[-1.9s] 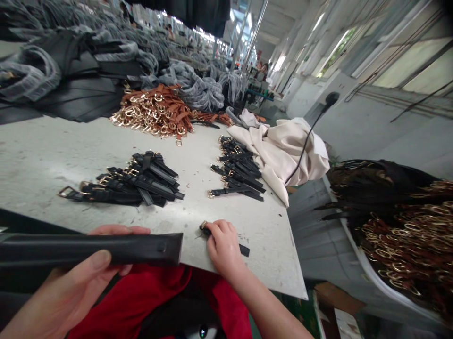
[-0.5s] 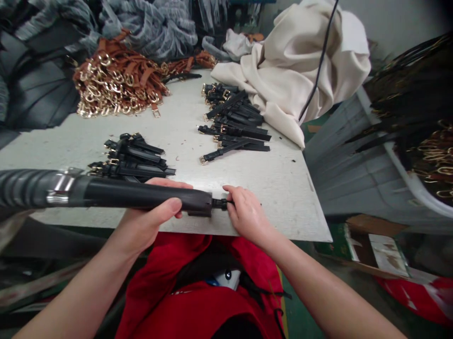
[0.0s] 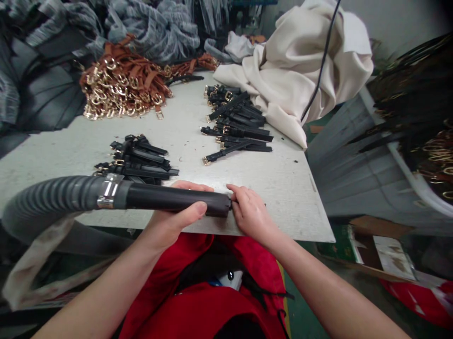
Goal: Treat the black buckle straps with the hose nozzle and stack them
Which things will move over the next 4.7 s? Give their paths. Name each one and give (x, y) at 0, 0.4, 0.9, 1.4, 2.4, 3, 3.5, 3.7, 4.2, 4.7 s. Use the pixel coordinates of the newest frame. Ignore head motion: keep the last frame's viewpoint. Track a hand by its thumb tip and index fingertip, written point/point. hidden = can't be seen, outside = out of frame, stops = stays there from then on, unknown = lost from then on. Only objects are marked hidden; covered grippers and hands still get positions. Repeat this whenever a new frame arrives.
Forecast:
black hose nozzle with grey ribbed hose: (177, 200) (144, 201) (154, 200) (99, 218) (136, 235) (134, 217) (168, 212) (185, 204) (149, 203) (151, 213)
black strap with gold buckle: (239, 202) (234, 205) (235, 206) (228, 202) (230, 206) (228, 205) (235, 203) stops
left hand: (201, 203)/(198, 193) (172, 201)/(168, 192) (176, 201)/(175, 191) (119, 209)/(121, 197) (171, 225)/(164, 215) (147, 207)/(148, 199) (204, 211)/(199, 198) (205, 205)/(200, 193) (174, 199)/(173, 191) (173, 210)/(172, 200)
right hand: (233, 201)/(224, 188) (233, 201)/(221, 200) (232, 201)/(221, 201) (229, 200)/(224, 198) (228, 206)/(224, 204) (231, 204)/(227, 201) (237, 201)/(229, 200) (238, 201)/(230, 193) (239, 201)/(231, 195) (237, 206)/(230, 201)

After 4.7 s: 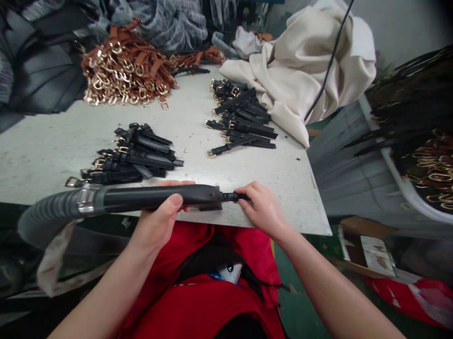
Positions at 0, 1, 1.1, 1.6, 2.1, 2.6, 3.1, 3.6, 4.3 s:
black hose nozzle with grey ribbed hose: (163, 197) (93, 223) (95, 221) (85, 229) (124, 205) (161, 181) (162, 183) (169, 183) (174, 178)
black strap with gold buckle: (241, 197) (244, 145) stops
black strap with gold buckle: hidden hidden hidden (181, 158) (228, 188) (237, 189) (237, 189) (238, 189) (242, 190)
left hand: (186, 195)/(183, 187) (106, 214)/(116, 204) (107, 211)/(123, 203) (99, 216)/(112, 208) unknown
right hand: (242, 198)/(235, 194) (227, 145)/(225, 141) (190, 153)/(190, 148) (197, 156)/(202, 164) (230, 189)/(226, 181) (222, 193)/(218, 186) (224, 193)/(218, 187) (228, 194)/(219, 188) (230, 190)/(226, 187)

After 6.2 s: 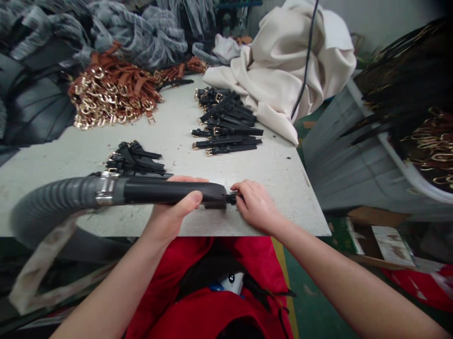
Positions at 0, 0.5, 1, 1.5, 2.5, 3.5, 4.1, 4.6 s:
black hose nozzle with grey ribbed hose: (174, 193) (103, 231) (96, 247) (124, 237) (145, 231) (159, 214) (177, 211) (129, 224)
black strap with gold buckle: (239, 199) (230, 198) (229, 206) (226, 211) (227, 208) (233, 209) (236, 204) (229, 206)
left hand: (197, 192)/(193, 184) (121, 222)/(127, 211) (120, 239)/(127, 225) (154, 228)/(154, 217) (168, 226)/(167, 215) (197, 215)/(193, 203) (196, 211)/(192, 198) (136, 222)/(151, 206)
right hand: (239, 196)/(231, 191) (235, 198)/(236, 197) (239, 208)/(235, 208) (230, 207)/(225, 207) (229, 206)/(225, 208) (232, 204)/(226, 204) (235, 202)/(227, 196) (235, 204)/(227, 203)

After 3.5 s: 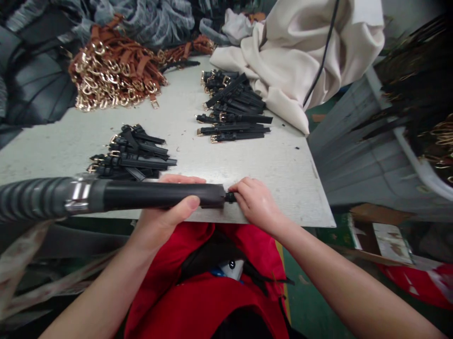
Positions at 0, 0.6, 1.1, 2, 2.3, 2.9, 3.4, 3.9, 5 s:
black hose nozzle with grey ribbed hose: (164, 195) (182, 193) (134, 204) (132, 195) (128, 212) (140, 200) (148, 202) (162, 194) (140, 206)
left hand: (203, 198)/(198, 186) (202, 194)/(197, 182) (141, 201)/(155, 188) (148, 186)/(153, 181) (158, 202)/(160, 194) (160, 194)/(164, 188) (179, 196)/(180, 189) (182, 190)/(182, 184) (166, 200)/(168, 193)

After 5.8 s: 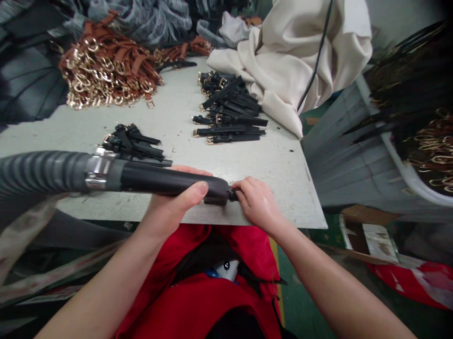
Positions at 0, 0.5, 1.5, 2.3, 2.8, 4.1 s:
black hose nozzle with grey ribbed hose: (174, 183) (107, 219) (101, 230) (106, 236) (157, 204) (184, 203)
black strap with gold buckle: (238, 195) (230, 195) (235, 196) (236, 196) (240, 197) (249, 191)
left hand: (207, 185)/(206, 177) (134, 206)/(135, 200) (129, 220)/(138, 210) (134, 227)/(143, 216) (175, 201)/(175, 193) (199, 202)/(199, 190)
right hand: (238, 191)/(232, 191) (235, 191)/(232, 189) (217, 190)/(218, 194) (215, 190)/(217, 193) (226, 192)/(225, 195) (245, 191)/(241, 192)

